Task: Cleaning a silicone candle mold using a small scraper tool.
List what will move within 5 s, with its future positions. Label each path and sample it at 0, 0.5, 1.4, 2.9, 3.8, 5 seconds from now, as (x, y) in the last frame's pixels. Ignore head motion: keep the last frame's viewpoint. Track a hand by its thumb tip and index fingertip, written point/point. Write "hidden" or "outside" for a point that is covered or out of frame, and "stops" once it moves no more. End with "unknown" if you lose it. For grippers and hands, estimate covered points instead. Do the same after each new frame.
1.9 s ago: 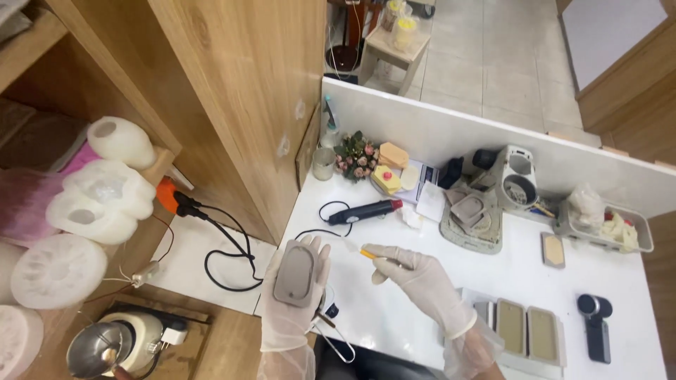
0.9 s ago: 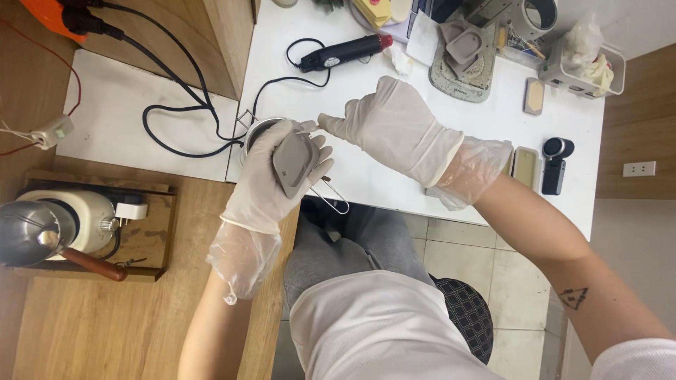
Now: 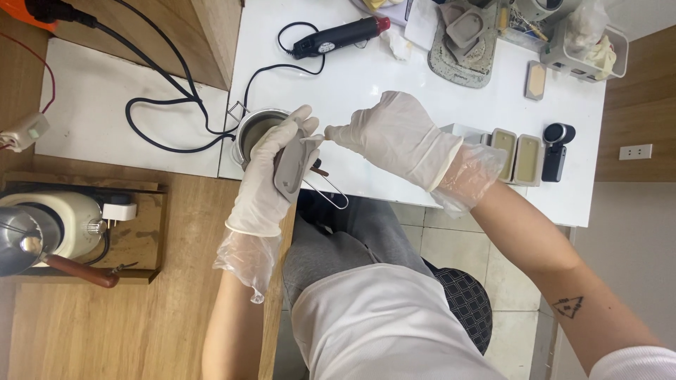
gray silicone mold: (293, 166) (288, 165) (249, 163) (258, 151) (267, 151) (282, 162)
small yellow-handled scraper: (325, 137) (326, 155) (332, 158) (325, 126) (309, 126) (303, 123)
left hand: (287, 125)/(305, 112) (292, 130)/(305, 108) (227, 125)/(251, 102) (240, 116)/(259, 105) (242, 112)/(275, 108) (282, 117)/(298, 123)
right hand: (350, 137)/(332, 129) (337, 161)/(328, 152) (345, 162)/(333, 158) (335, 135)/(322, 126) (323, 131)/(306, 115) (337, 120)/(310, 111)

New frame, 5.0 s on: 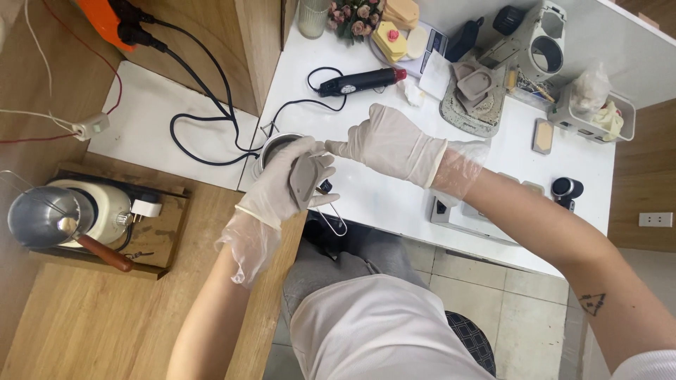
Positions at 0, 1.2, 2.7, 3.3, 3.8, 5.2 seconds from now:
gray silicone mold: (304, 180) (306, 182) (301, 194) (310, 182) (314, 186) (307, 173)
small yellow-handled scraper: (326, 149) (331, 152) (354, 167) (341, 154) (344, 160) (337, 181)
left hand: (310, 142)/(322, 149) (311, 146)/(320, 150) (303, 146)/(344, 166) (309, 142)/(335, 153) (328, 148)/(334, 155) (301, 142)/(318, 122)
right hand: (356, 149)/(333, 140) (359, 158)/(336, 146) (373, 173)/(349, 160) (378, 159)/(345, 144) (367, 166)/(354, 158) (348, 186)/(344, 179)

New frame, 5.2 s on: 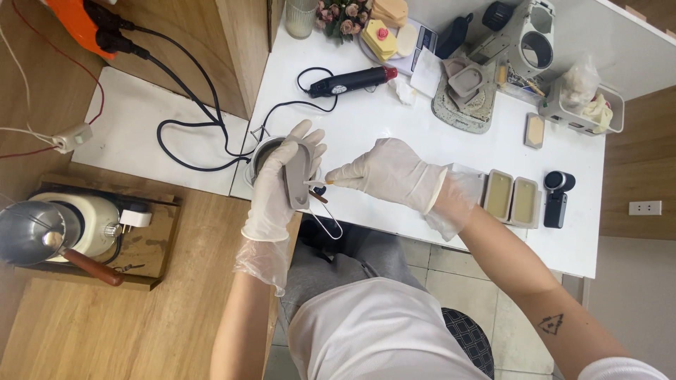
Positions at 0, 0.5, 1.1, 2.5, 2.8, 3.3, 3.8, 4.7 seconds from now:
gray silicone mold: (297, 175) (248, 228) (270, 178) (265, 174) (265, 173) (265, 173) (264, 170) (308, 131)
small yellow-handled scraper: (327, 183) (343, 157) (310, 138) (313, 138) (318, 137) (309, 134) (328, 121) (391, 139)
left hand: (290, 144)/(307, 123) (217, 195)/(260, 183) (253, 143)/(276, 145) (255, 138)/(272, 147) (255, 137)/(272, 147) (253, 135)/(270, 146) (252, 134)/(269, 142) (276, 89)/(314, 80)
right hand: (339, 188)/(334, 181) (348, 164)/(346, 155) (320, 144)/(313, 137) (324, 144)/(314, 133) (328, 142)/(320, 131) (318, 137)/(315, 130) (335, 125)/(332, 119) (395, 154)/(387, 138)

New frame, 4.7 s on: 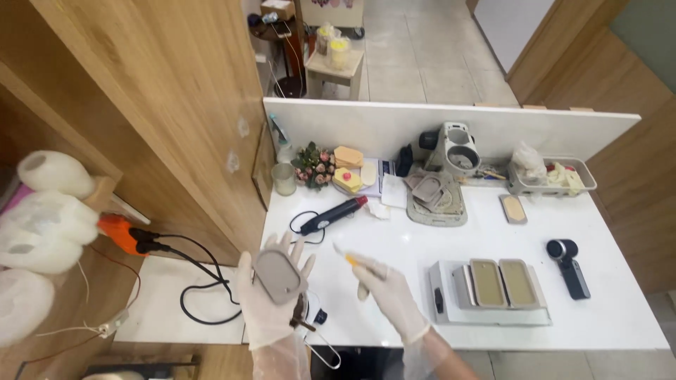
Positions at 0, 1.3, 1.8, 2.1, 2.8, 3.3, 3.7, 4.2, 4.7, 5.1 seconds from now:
gray silicone mold: (278, 274) (325, 258) (335, 261) (319, 263) (334, 262) (348, 260) (343, 260) (341, 262) (338, 269) (333, 284)
small yellow-handled scraper: (351, 259) (345, 260) (349, 263) (346, 278) (352, 257) (361, 252) (353, 255) (348, 258) (342, 264) (344, 279)
left hand: (245, 253)/(277, 235) (289, 243)/(301, 212) (301, 240)/(326, 216) (275, 249)/(302, 214) (294, 245)/(316, 213) (309, 241)/(337, 214) (304, 243)/(333, 215) (300, 245)/(332, 215) (297, 250)/(334, 220) (298, 251)/(346, 233)
right hand: (356, 270)/(350, 258) (359, 275)/(344, 254) (360, 278)/(351, 259) (362, 292)/(352, 272) (364, 271)/(355, 249) (369, 270)/(363, 249) (364, 270)/(357, 251) (360, 274)/(352, 256) (358, 281)/(348, 263) (357, 291)/(346, 272)

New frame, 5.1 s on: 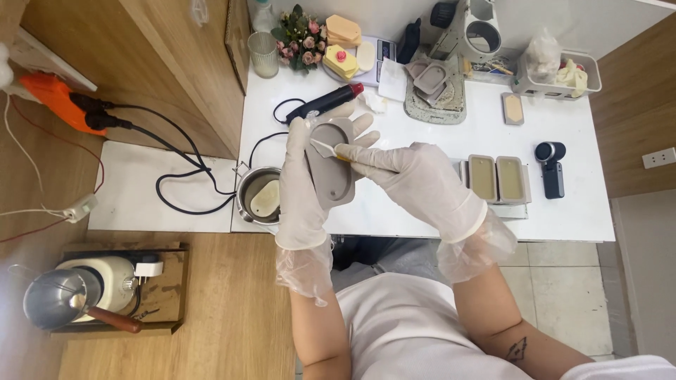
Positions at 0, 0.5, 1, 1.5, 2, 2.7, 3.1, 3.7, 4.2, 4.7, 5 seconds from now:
gray silicone mold: (330, 163) (224, 220) (258, 269) (278, 245) (270, 247) (266, 244) (267, 244) (265, 247) (267, 250) (257, 252) (258, 248)
small yellow-handled scraper: (342, 156) (344, 160) (300, 166) (264, 164) (269, 167) (278, 165) (281, 161) (287, 161) (293, 154) (271, 166) (275, 168)
small steel melting pot with wire handle: (264, 195) (264, 195) (264, 195) (264, 195) (250, 194) (250, 193) (251, 191) (251, 194) (251, 197) (254, 196) (256, 193)
left hand: (290, 120)/(346, 106) (179, 198)/(233, 178) (221, 253)/(270, 240) (243, 229)/(285, 222) (233, 237)/(277, 230) (229, 236)/(274, 230) (229, 235)/(274, 230) (228, 237)/(275, 233) (230, 239)/(274, 233) (223, 231)/(266, 235) (222, 228)/(264, 227)
right hand: (356, 170)/(345, 150) (357, 164)/(345, 155) (307, 171)/(304, 168) (269, 166)/(267, 159) (276, 169)/(272, 162) (287, 166)/(281, 159) (293, 162)/(283, 156) (302, 161)/(285, 156) (307, 155)/(294, 151) (280, 169)/(274, 162) (284, 169)/(280, 165)

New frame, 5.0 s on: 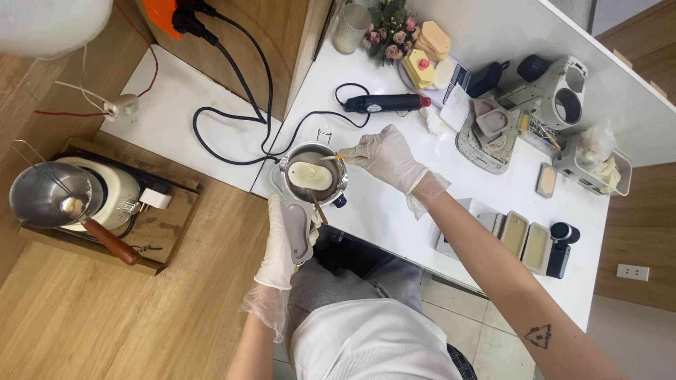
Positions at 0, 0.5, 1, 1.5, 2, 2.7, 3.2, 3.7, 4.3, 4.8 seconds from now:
gray silicone mold: (297, 230) (294, 231) (294, 231) (293, 232) (294, 228) (290, 230) (288, 232) (290, 233) (292, 231) (279, 223)
small yellow-handled scraper: (339, 156) (348, 156) (354, 157) (355, 150) (350, 148) (335, 148) (343, 144) (356, 131) (373, 144) (327, 144)
left hand: (270, 196)/(309, 211) (269, 195)/(307, 211) (268, 194)/(307, 209) (268, 194)/(308, 219) (269, 192)/(307, 216) (268, 193)/(302, 214) (269, 196)/(300, 212) (269, 193)/(306, 217) (265, 194)/(307, 214) (261, 184)/(291, 200)
right hand: (348, 162)/(344, 155) (358, 163)/(351, 154) (365, 164)/(358, 155) (364, 156)/(360, 148) (358, 148)/(359, 143) (337, 144)/(348, 147) (358, 135)/(355, 142) (363, 142)/(361, 124) (383, 151)/(379, 140) (334, 148)/(331, 138)

